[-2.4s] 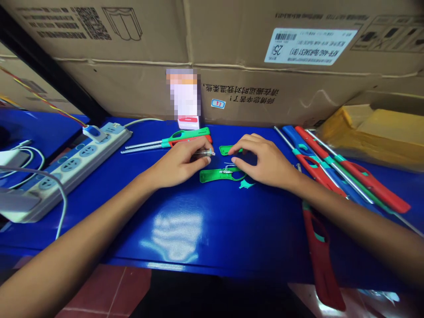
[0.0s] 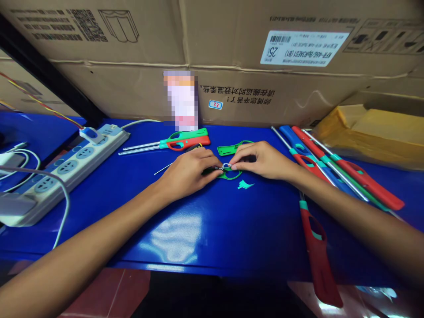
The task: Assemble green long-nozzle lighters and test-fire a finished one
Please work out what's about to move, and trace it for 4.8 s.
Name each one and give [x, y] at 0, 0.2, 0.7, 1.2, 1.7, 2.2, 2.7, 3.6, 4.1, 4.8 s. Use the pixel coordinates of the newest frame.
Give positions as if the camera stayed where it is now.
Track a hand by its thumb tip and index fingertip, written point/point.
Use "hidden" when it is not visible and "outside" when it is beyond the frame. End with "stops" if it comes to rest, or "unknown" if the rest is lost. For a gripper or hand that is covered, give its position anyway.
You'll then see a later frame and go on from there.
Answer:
open green lighter casing with nozzle and wires: [223, 172] [222, 172] [222, 172] [221, 172] [220, 173] [221, 174] [219, 175] [219, 176] [218, 177] [214, 176]
left hand: [222, 171]/[223, 170] [222, 172]/[223, 171] [222, 171]/[222, 168] [221, 171]/[220, 169] [218, 174]/[216, 173] [218, 174]/[216, 174] [215, 175]/[216, 173] [217, 176]/[223, 172] [212, 168]/[217, 167] [207, 163]/[208, 163]
right hand: [230, 168]/[229, 169] [230, 169]/[228, 170] [230, 168]/[226, 168] [229, 166]/[225, 164] [227, 169]/[223, 169] [226, 172]/[223, 170] [228, 169]/[222, 170] [231, 168]/[226, 169] [229, 172]/[223, 172] [228, 169]/[220, 168]

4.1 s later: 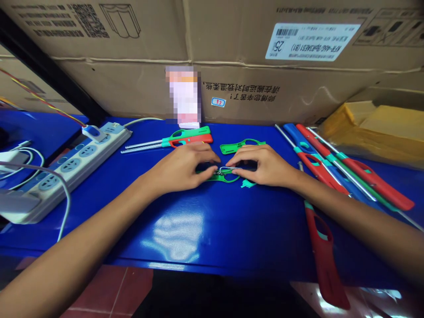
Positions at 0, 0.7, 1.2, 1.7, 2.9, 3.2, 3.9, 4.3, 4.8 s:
left hand: [215, 166]/[220, 165] [209, 161]/[210, 162] [212, 162]/[213, 162] [213, 161]/[213, 162] [214, 168]/[219, 166] stops
right hand: [232, 171]/[227, 170] [231, 167]/[223, 166] [231, 166]/[228, 169] [226, 167]/[222, 164] stops

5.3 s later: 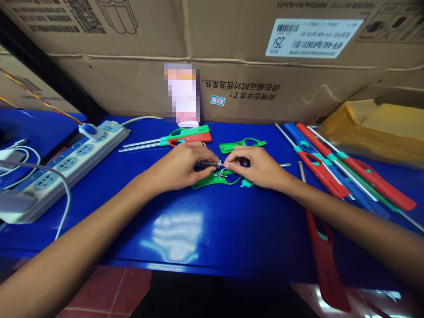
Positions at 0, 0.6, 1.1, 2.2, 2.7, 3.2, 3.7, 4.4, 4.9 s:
open green lighter casing with nozzle and wires: [218, 178] [218, 179] [218, 176] [218, 170] stops
right hand: [226, 165]/[225, 170] [226, 166]/[226, 171] [229, 180]/[224, 167] [227, 168]/[227, 170] [226, 170]/[227, 172] [225, 169]/[225, 171] [225, 172]/[225, 174] [229, 165]/[225, 167] [237, 165]/[228, 167]

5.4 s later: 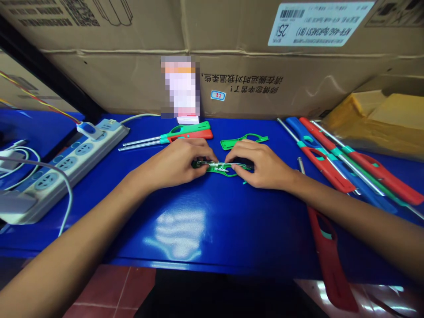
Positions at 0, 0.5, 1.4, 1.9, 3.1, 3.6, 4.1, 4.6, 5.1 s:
small lighter gas tank with valve: [207, 163] [207, 164] [207, 165] hidden [212, 161] [213, 163] stops
left hand: [208, 165]/[216, 167] [209, 165]/[216, 166] [206, 165]/[212, 171] [208, 164]/[214, 169] [218, 163]/[222, 162] [219, 165]/[221, 167] [221, 164]/[223, 166] stops
right hand: [235, 165]/[227, 167] [233, 168]/[224, 167] [232, 169]/[222, 167] [233, 169]/[227, 166] [233, 172]/[225, 158] [237, 162]/[231, 165] stops

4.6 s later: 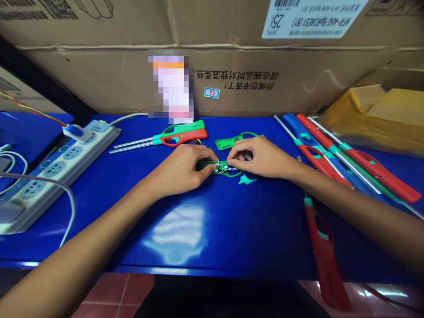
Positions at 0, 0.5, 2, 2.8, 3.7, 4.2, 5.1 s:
left hand: [216, 166]/[220, 168] [215, 166]/[220, 167] [217, 169]/[221, 170] [214, 170]/[219, 165] [213, 170]/[212, 173] [210, 169]/[213, 169] [207, 170]/[208, 172]
right hand: [228, 163]/[229, 167] [230, 160]/[228, 167] [216, 288]/[198, 305] [235, 171]/[230, 167] [227, 170]/[229, 173] [224, 168]/[225, 173] [223, 171]/[221, 175]

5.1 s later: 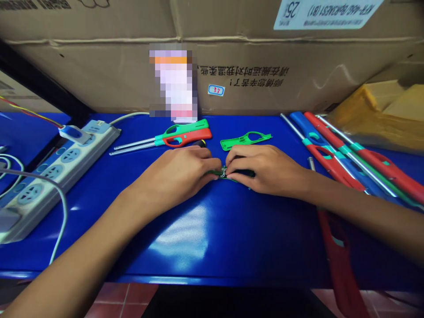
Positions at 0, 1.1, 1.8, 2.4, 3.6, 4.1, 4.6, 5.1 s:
open green lighter casing with nozzle and wires: [223, 174] [230, 171] [231, 171] [233, 172] [229, 172] stops
left hand: [214, 172]/[215, 175] [222, 173]/[224, 175] [226, 175]/[229, 173] [228, 174]/[231, 175] [223, 170]/[218, 172] [226, 174]/[218, 178] [224, 176]/[218, 181] [222, 178]/[219, 181]

